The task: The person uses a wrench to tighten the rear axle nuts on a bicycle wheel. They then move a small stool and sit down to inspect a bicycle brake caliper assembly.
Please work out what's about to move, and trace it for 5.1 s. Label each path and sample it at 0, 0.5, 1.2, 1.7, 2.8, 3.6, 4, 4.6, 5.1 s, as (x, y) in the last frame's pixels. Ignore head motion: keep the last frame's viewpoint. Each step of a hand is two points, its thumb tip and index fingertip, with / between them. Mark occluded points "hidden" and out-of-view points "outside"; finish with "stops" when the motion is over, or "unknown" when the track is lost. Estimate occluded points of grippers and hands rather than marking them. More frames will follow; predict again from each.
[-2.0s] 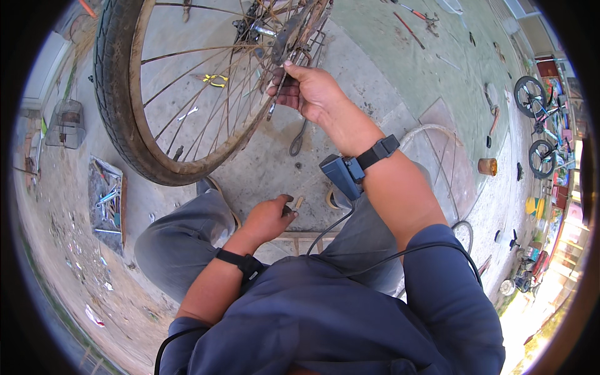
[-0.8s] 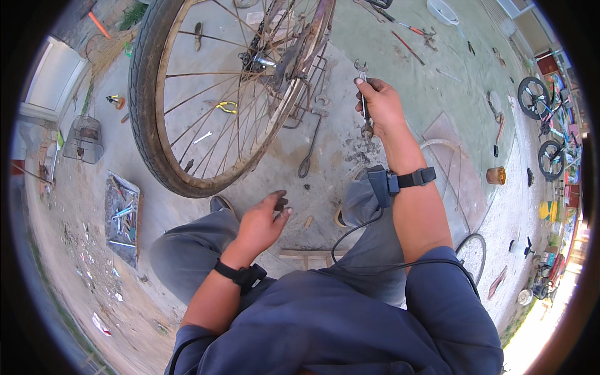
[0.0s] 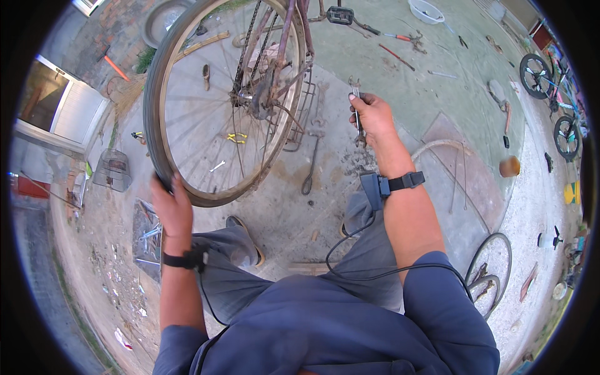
metal open-end wrench: (357, 113) (353, 110) (356, 111) (358, 111) (356, 110) (355, 110) (361, 105) (351, 92) (382, 129)
rusty bicycle rear wheel: (232, 98) (251, 87) stops
left hand: (179, 175)/(165, 171) (255, 225)/(249, 219) unknown
right hand: (348, 95)/(350, 100) (345, 93)/(345, 97) (347, 93)/(347, 97) (348, 91)/(348, 95) (346, 92)/(348, 98) (346, 94)/(347, 97) (353, 85)/(352, 87) (347, 76)/(347, 79) (374, 111)/(378, 119)

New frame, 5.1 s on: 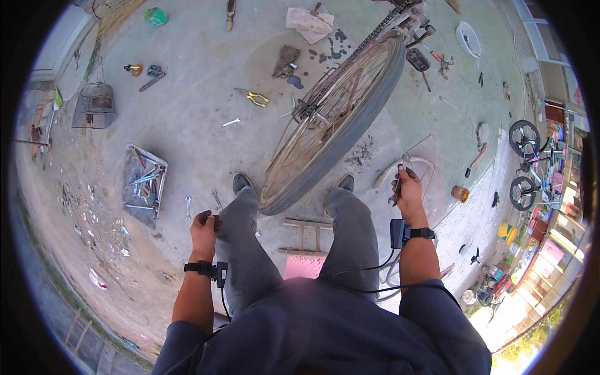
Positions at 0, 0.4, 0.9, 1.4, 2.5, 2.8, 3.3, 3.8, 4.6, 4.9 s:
metal open-end wrench: (399, 180) (380, 239) (361, 252) (284, 293) (268, 284) (268, 284) (263, 282) (263, 283) (268, 280) (273, 279)
bicycle pedal and crank arm: hidden hidden hidden outside outside outside outside (380, 9) outside outside
left hand: (210, 216)/(210, 211) (173, 208)/(174, 204) (236, 110)/(237, 110) (358, 43)/(353, 42) (362, 37)/(358, 36) outside outside (347, 26)/(369, 24) (230, 91)/(245, 82) (212, 117)/(226, 107)
right hand: (401, 167)/(400, 169) (382, 225)/(381, 225) (365, 241)/(363, 241) (291, 283)/(288, 283) (275, 274)/(273, 275) (275, 275)/(272, 275) (270, 273)/(267, 274) (270, 273)/(267, 274) (277, 272)/(274, 271) (281, 271)/(278, 270)

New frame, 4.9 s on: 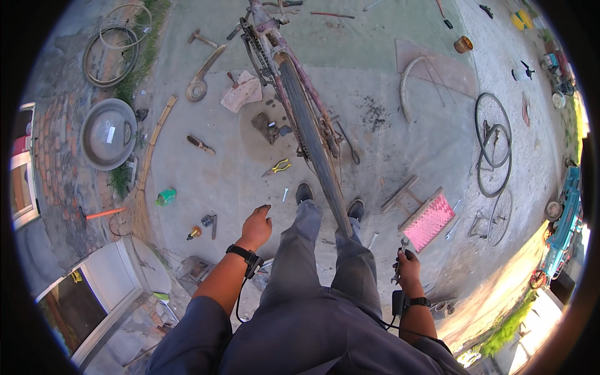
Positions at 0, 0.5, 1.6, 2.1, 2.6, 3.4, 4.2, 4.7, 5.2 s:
metal open-end wrench: (399, 261) (406, 259) (413, 252) (414, 253) (412, 255) (413, 239) (410, 233) stops
left hand: (268, 218)/(268, 205) (275, 224)/(273, 210) (276, 230)/(272, 216) (274, 230)/(271, 216) (274, 230)/(271, 216) (270, 245)/(267, 234) stops
right hand: (399, 251)/(399, 252) (406, 250)/(405, 249) (414, 242)/(412, 242) (414, 242)/(412, 242) (413, 245)/(412, 244) (410, 228)/(411, 228) (405, 222)/(406, 222) (406, 225)/(409, 216) (404, 219)/(405, 220)

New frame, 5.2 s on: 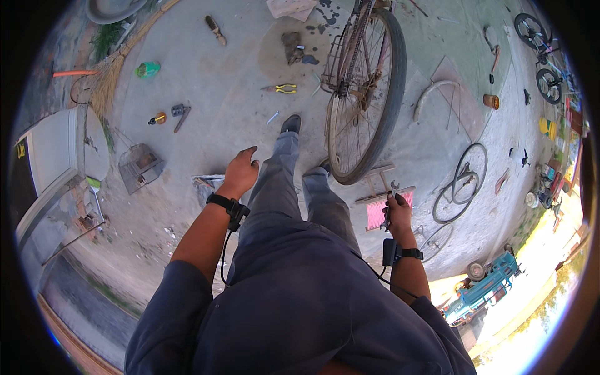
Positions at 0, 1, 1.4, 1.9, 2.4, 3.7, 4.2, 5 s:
metal open-end wrench: (389, 206) (387, 204) (387, 204) (384, 207) (378, 218) (365, 241) (369, 241) (392, 232)
right hand: (389, 195)/(388, 196) (387, 193)/(386, 195) (387, 193)/(386, 196) (385, 196)/(384, 197) (381, 210)/(381, 206) (371, 233)/(368, 231) (375, 232)/(372, 231) (399, 225)/(395, 221)

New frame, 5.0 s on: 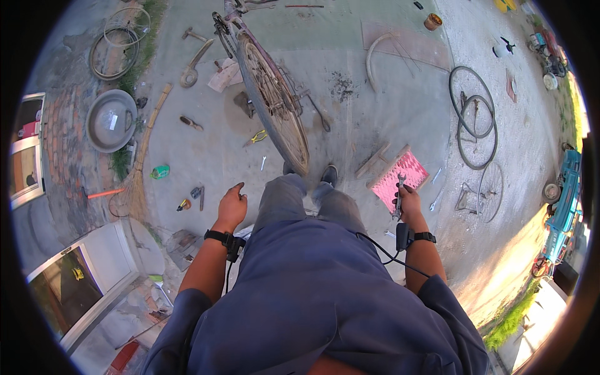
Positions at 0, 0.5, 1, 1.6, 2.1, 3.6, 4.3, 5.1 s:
metal open-end wrench: (398, 197) (405, 193) (398, 186) (417, 196) (421, 200) (424, 229) (422, 271) (408, 281)
left hand: (244, 196)/(241, 184) (236, 189)/(233, 177) (237, 202)/(233, 191) (267, 213)/(262, 200) (266, 204)/(261, 190) (287, 216)/(284, 203) (366, 198)/(357, 189) (388, 178)/(382, 180)
right hand: (399, 186)/(396, 185) (406, 186)/(403, 182) (399, 177)/(395, 174) (416, 189)/(414, 186) (417, 189)/(417, 192) (420, 224)/(420, 220) (423, 262)/(419, 265) (409, 273)/(405, 276)

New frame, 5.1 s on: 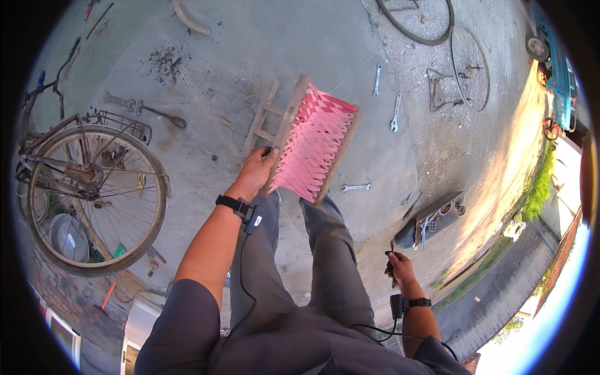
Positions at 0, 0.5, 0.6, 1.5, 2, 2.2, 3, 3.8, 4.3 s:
metal open-end wrench: (392, 263) (433, 233) (441, 224) (498, 45) hidden hidden hidden hidden hidden
folding wooden stool with pink woven seat: (309, 142) (236, 151) (221, 151) (79, 109) (88, 28) hidden hidden hidden hidden
left hand: (275, 150)/(275, 151) (207, 171)/(214, 184) (190, 173)/(201, 187) (53, 211)/(72, 193) (42, 114)/(67, 104) unknown
right hand: (389, 254)/(386, 256) (434, 220)/(426, 221) (442, 210)/(433, 210) (492, 25)/(484, 30) unknown

